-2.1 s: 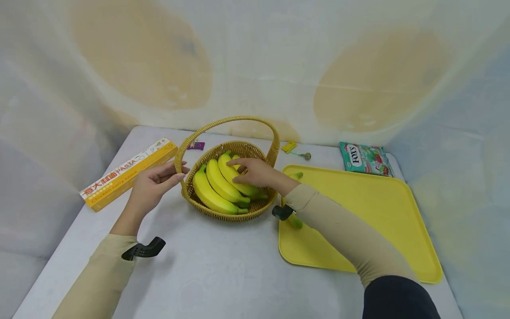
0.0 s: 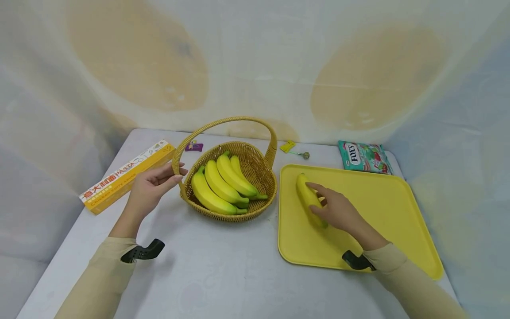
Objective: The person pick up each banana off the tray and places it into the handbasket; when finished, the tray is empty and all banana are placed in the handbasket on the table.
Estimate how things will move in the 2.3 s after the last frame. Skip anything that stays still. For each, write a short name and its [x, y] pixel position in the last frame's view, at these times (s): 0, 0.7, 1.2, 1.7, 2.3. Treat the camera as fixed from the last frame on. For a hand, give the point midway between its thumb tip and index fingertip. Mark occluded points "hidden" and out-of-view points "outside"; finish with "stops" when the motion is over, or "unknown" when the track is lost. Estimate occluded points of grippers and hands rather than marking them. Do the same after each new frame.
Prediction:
yellow banana: [308, 200] [303, 188] [263, 172] [248, 171] [248, 174]
right hand: [309, 195] [304, 184] [263, 167] [246, 161] [245, 167]

